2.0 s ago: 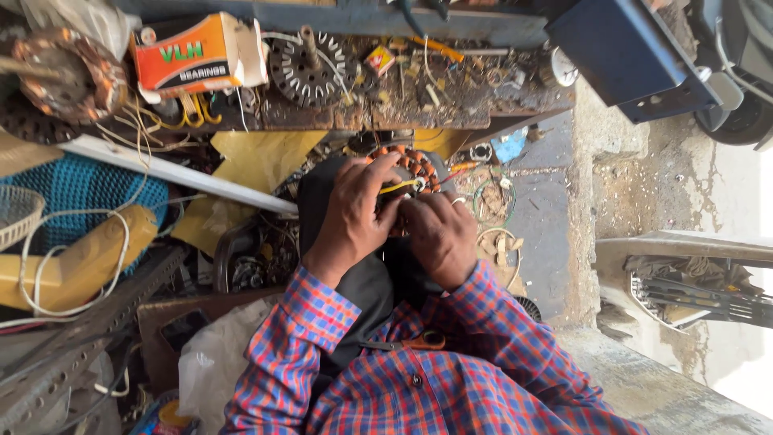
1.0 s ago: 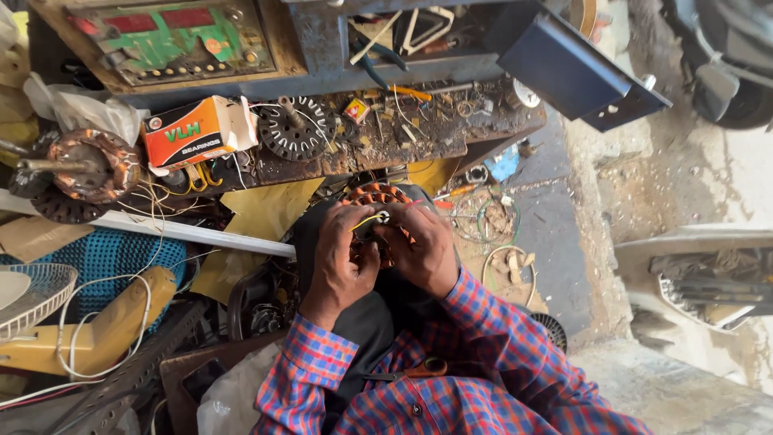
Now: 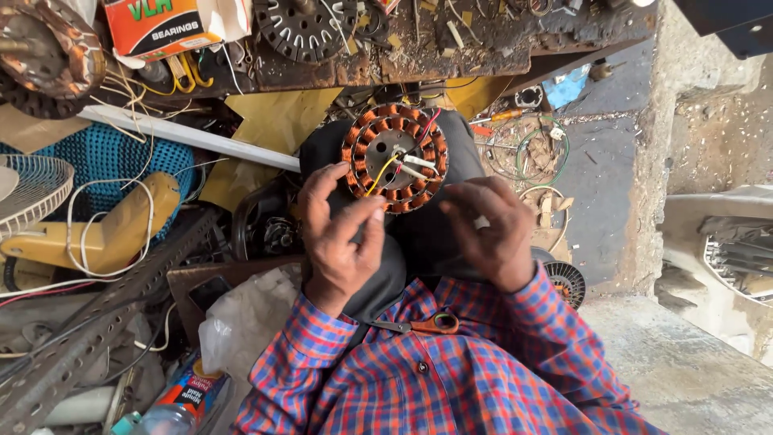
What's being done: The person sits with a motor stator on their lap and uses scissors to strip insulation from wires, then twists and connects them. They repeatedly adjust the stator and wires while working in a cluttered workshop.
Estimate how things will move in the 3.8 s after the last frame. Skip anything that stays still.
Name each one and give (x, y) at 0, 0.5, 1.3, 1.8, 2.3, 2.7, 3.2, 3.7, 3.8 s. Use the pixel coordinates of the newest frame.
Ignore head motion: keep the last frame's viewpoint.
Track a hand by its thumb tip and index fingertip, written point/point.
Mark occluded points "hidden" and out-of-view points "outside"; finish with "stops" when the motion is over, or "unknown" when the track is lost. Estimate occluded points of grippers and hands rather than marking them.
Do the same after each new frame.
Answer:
left hand: (375, 205)/(378, 193) (404, 184)/(399, 181) (404, 197)/(400, 182) (413, 192)/(416, 182) (393, 186)/(390, 176) (399, 192)/(399, 181) (410, 190)/(419, 164) (419, 186)/(455, 146) (417, 185)/(463, 147)
right hand: (447, 204)/(451, 189) (435, 208)/(440, 189) (437, 210)/(442, 199) (428, 212)/(428, 197) (454, 185)/(456, 181) (506, 204)/(505, 199) (458, 217)/(464, 210) stops

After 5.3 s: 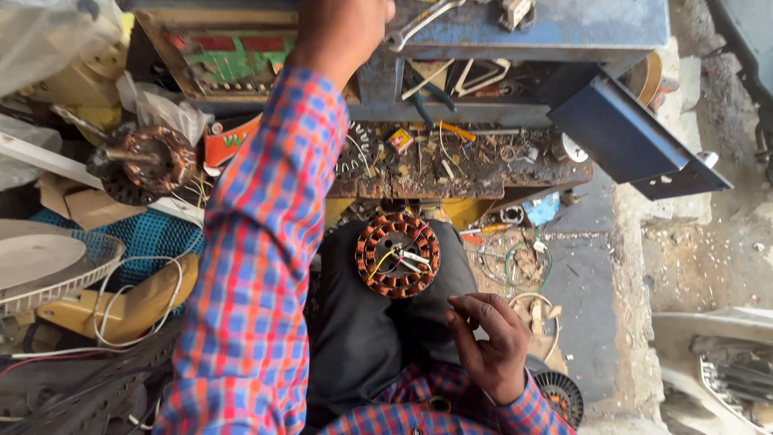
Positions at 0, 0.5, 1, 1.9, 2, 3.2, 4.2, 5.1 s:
right hand: (450, 309)/(456, 295) (458, 310)/(450, 289) (439, 308)/(413, 310) (439, 329)/(430, 320) (442, 329)/(437, 325) (468, 291)/(464, 288) (481, 285)/(474, 283) (481, 285)/(473, 284)

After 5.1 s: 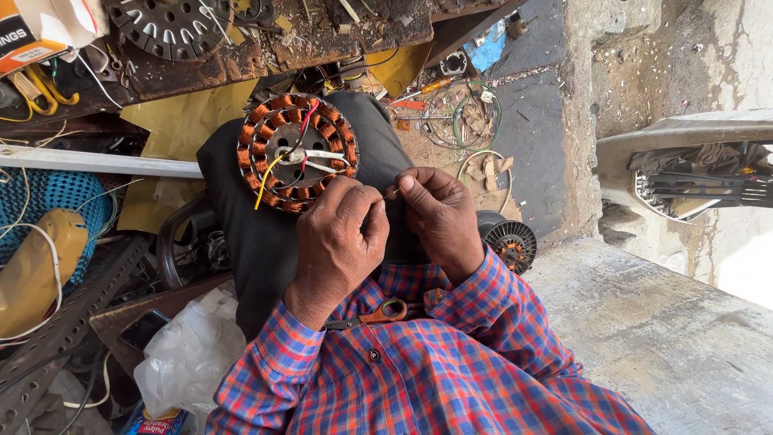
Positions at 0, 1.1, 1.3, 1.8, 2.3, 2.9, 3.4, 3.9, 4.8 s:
left hand: (382, 201)/(376, 198) (375, 204)/(368, 185) (377, 201)/(371, 193) (367, 193)/(364, 185) (360, 196)/(358, 180) (354, 195)/(346, 187) (354, 194)/(345, 188) (338, 230)/(327, 218) (354, 230)/(348, 217)
right hand: (411, 180)/(403, 180) (405, 184)/(398, 181) (404, 184)/(398, 181) (390, 191)/(392, 186) (387, 195)/(395, 197) (361, 194)/(370, 195) (366, 187)/(373, 189) (435, 168)/(409, 159) (400, 227)/(395, 225)

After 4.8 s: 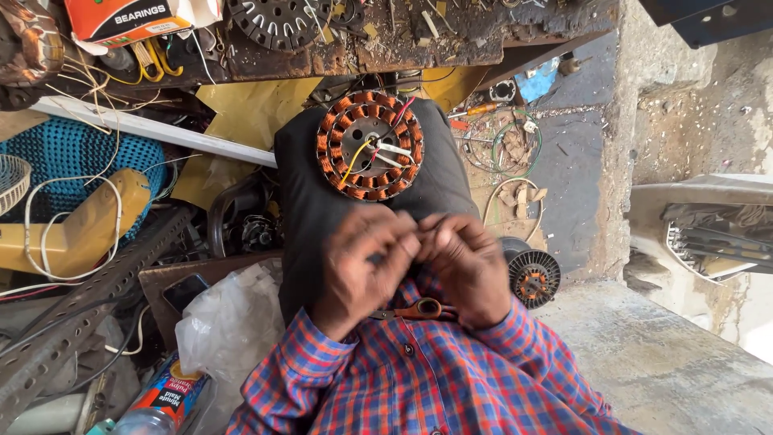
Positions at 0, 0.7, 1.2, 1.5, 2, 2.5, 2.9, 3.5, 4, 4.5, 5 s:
left hand: (409, 231)/(406, 217) (406, 182)/(403, 177) (413, 181)/(418, 167) (423, 182)/(428, 171) (428, 181)/(427, 175) (438, 180)/(433, 173) (439, 178)/(432, 173) (421, 186)/(418, 175) (408, 177)/(408, 166) (410, 182)/(412, 170) (407, 185)/(412, 174)
right hand: (448, 235)/(442, 233) (413, 185)/(412, 170) (438, 181)/(442, 175) (440, 185)/(440, 180) (455, 174)/(452, 175) (459, 172)/(457, 158) (456, 173)/(454, 163) (446, 174)/(448, 162) (442, 178)/(443, 171) (433, 182)/(435, 176) (432, 182)/(435, 176)

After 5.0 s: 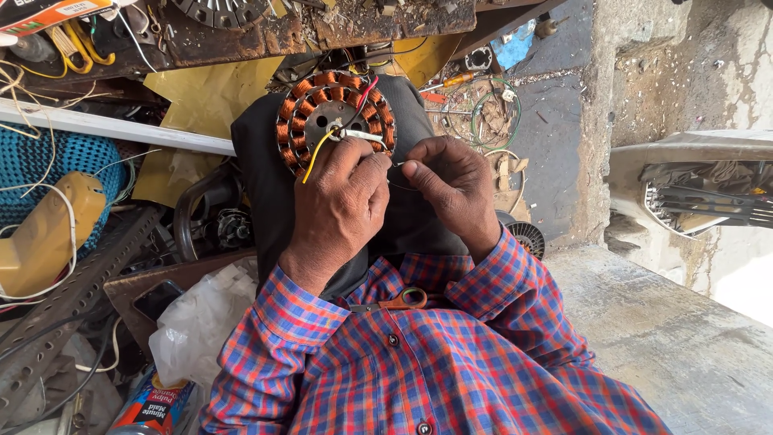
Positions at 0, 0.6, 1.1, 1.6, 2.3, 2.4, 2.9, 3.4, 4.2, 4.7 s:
left hand: (383, 171)/(386, 159) (384, 171)/(386, 161) (389, 166)/(387, 158) (388, 166)/(386, 159) (393, 166)/(387, 161) (393, 165)/(386, 162) (392, 162)/(385, 162) (390, 165)/(386, 157) (387, 165)/(381, 156) (362, 167)/(362, 151)
right hand: (409, 167)/(412, 160) (410, 160)/(423, 146) (410, 159)/(422, 146) (407, 161)/(418, 147) (411, 158)/(421, 142) (411, 161)/(416, 144) (403, 166)/(404, 156) (401, 168)/(402, 160) (407, 167)/(409, 153) (393, 158)/(399, 151)

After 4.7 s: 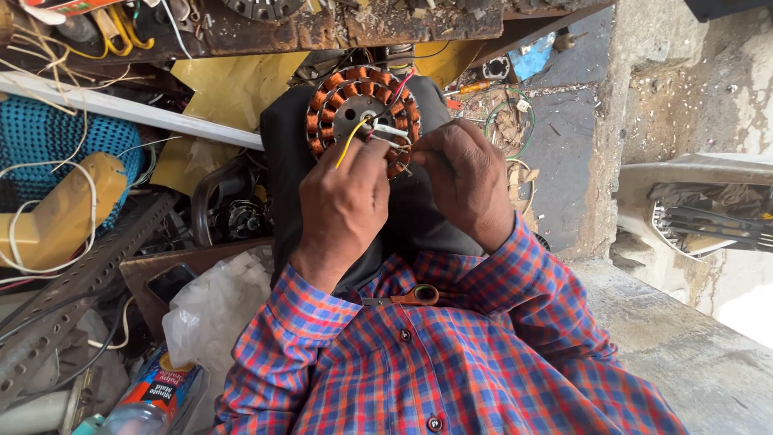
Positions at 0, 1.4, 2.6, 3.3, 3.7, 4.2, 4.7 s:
right hand: (416, 154)/(423, 147) (414, 150)/(416, 139) (398, 158)/(395, 144) (401, 161)/(406, 136) (391, 155)/(406, 142) (411, 165)/(413, 144) (412, 155)/(414, 147)

